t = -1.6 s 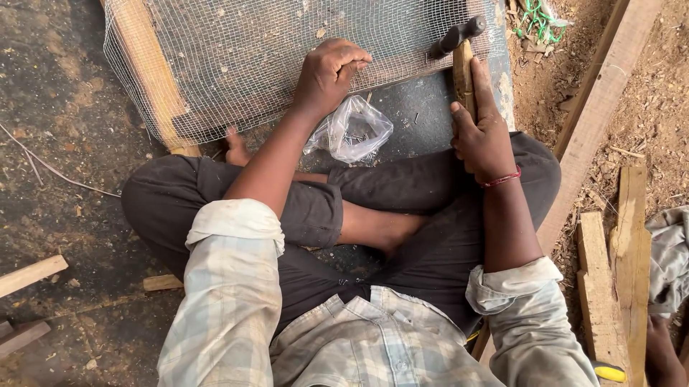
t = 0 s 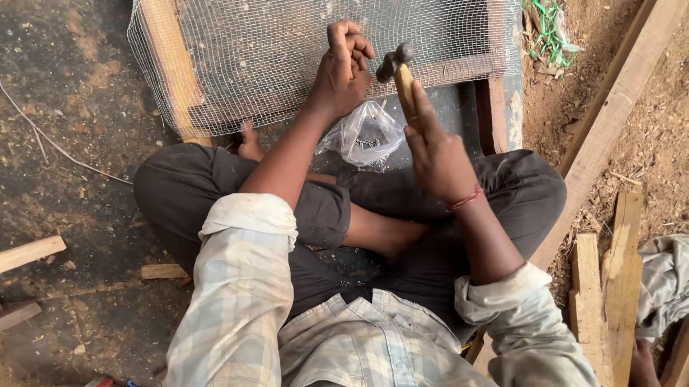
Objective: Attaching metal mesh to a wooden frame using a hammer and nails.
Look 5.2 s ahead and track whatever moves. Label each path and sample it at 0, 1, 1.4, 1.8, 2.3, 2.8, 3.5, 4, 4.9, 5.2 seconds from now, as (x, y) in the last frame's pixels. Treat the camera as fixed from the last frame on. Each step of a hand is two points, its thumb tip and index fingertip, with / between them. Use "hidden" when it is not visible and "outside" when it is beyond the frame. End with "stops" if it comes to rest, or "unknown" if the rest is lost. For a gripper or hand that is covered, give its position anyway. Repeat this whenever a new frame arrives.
ball-peen hammer with wooden handle: (405, 84) (420, 91) (569, 48) (548, 46) (432, 90) (451, 93) (452, 90) (452, 88) (449, 85) (448, 83)
left hand: (362, 65)/(358, 29) (360, 61)/(355, 38) (359, 62)/(354, 39) (357, 62)/(353, 42) (379, 98)/(386, 84) (378, 146)/(375, 148) (331, 98)/(331, 93) (336, 89)/(339, 86) (331, 92)/(340, 83) (331, 89)/(332, 80)
right hand: (414, 127)/(432, 77) (429, 140)/(445, 101) (495, 120)/(573, 64) (454, 128)/(487, 65) (429, 134)/(451, 91) (440, 132)/(464, 90) (445, 123)/(464, 86) (446, 117)/(461, 83) stops

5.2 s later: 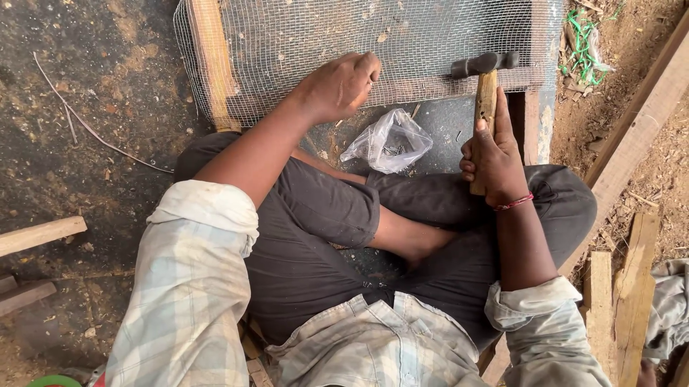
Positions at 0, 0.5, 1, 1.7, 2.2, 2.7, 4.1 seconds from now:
ball-peen hammer with wooden handle: (487, 91) (413, 84) (415, 76) (411, 86) (387, 95) (398, 101) (388, 100)
left hand: (366, 83)/(369, 75) (366, 85)/(358, 70) (364, 86)/(356, 69) (362, 87)/(354, 66) (367, 109)/(352, 56) (359, 108)/(352, 57) (350, 110)/(347, 56)
right hand: (478, 123)/(497, 89) (409, 132)/(431, 81) (407, 129)/(430, 81) (411, 137)/(429, 88) (416, 137)/(440, 90) (435, 144)/(448, 110) (414, 134)/(441, 88)

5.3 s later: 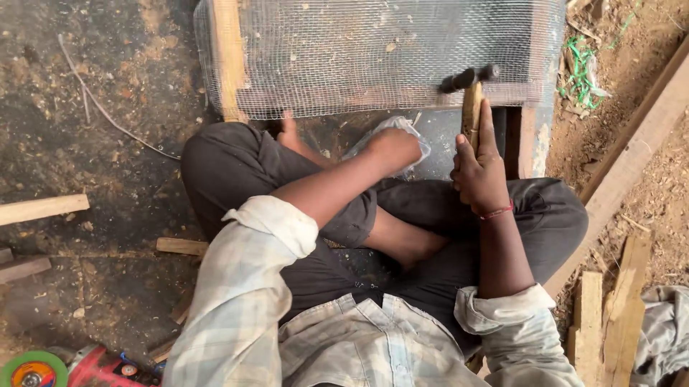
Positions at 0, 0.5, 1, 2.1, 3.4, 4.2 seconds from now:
ball-peen hammer with wooden handle: (472, 103) (471, 103) (462, 101) (368, 109) (370, 106) (364, 95)
left hand: (405, 155)/(402, 156) (402, 154)/(399, 158) (318, 105)/(331, 100) (295, 86)/(302, 86) (303, 85)/(306, 82) (304, 93)/(306, 69)
right hand: (457, 138)/(486, 100) (457, 138)/(486, 98) (448, 138)/(477, 97) (373, 145)/(378, 101) (373, 142)/(381, 98) (363, 133)/(377, 86)

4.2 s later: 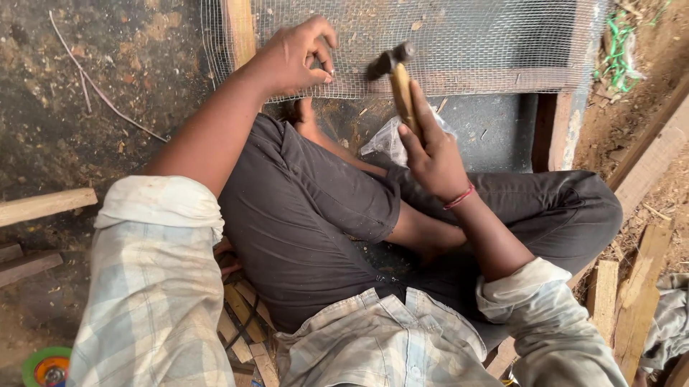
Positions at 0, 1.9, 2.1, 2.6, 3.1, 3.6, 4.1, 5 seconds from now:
ball-peen hammer with wooden handle: (401, 86) (356, 91) (432, 75) (400, 81) (392, 89) (341, 112) (341, 116) (368, 108)
left hand: (328, 79)/(331, 52) (301, 74)/(315, 42) (301, 74)/(313, 43) (298, 72)/(307, 38) (295, 64)/(297, 25) (307, 57)/(302, 5) (307, 59)/outside (301, 61)/(301, 8)
right hand: (397, 128)/(416, 77) (379, 137)/(380, 113) (390, 134)/(413, 90) (378, 132)/(407, 84) (373, 141)/(401, 92) (360, 150)/(351, 114) (361, 147)/(358, 116) (375, 137)/(391, 88)

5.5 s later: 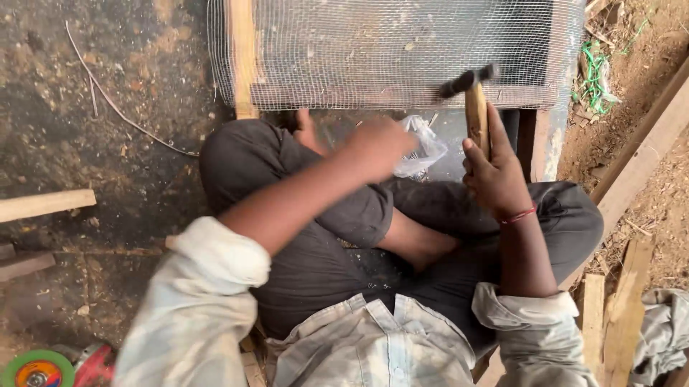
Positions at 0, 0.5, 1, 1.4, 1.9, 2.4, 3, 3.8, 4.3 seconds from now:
ball-peen hammer with wooden handle: (475, 105) (492, 110) (486, 110) (483, 113) (480, 114) (481, 111) (483, 108) (305, 77) (266, 61)
left hand: (391, 146)/(400, 141) (411, 158)/(408, 161) (424, 151)/(423, 151) (286, 82)/(291, 69) (239, 84)/(241, 79) (245, 84)/(246, 83) (250, 87)/(251, 85) (252, 85)/(242, 75) (251, 85)/(229, 73)
right hand: (462, 141)/(487, 100) (479, 143)/(495, 111) (472, 143)/(485, 113) (468, 143)/(478, 117) (472, 141)/(474, 139) (473, 138)/(475, 132) (472, 137)/(476, 127) (328, 134)/(333, 73) (287, 116)/(281, 58)

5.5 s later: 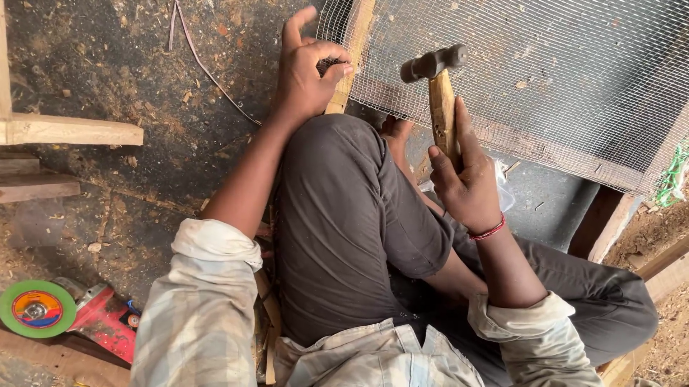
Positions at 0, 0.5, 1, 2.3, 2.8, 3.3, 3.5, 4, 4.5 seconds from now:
ball-peen hammer with wooden handle: (440, 95) (388, 72) (391, 71) (392, 75) (384, 82) (378, 74) (417, 53) (374, 88) (373, 93)
left hand: (349, 68)/(343, 60) (351, 70)/(345, 64) (356, 64)/(361, 57) (350, 71)/(338, 46) (349, 72)/(332, 45) (348, 71)/(331, 45) (349, 70)/(318, 21) (333, 59)/(330, 53) (329, 58)/(326, 54)
right hand: (432, 151)/(460, 97) (391, 127)/(409, 71) (393, 125)/(413, 69) (397, 131)/(417, 72) (396, 131)/(413, 74) (387, 131)/(402, 71) (404, 123)/(435, 64) (392, 130)/(415, 76) (397, 141)/(413, 98)

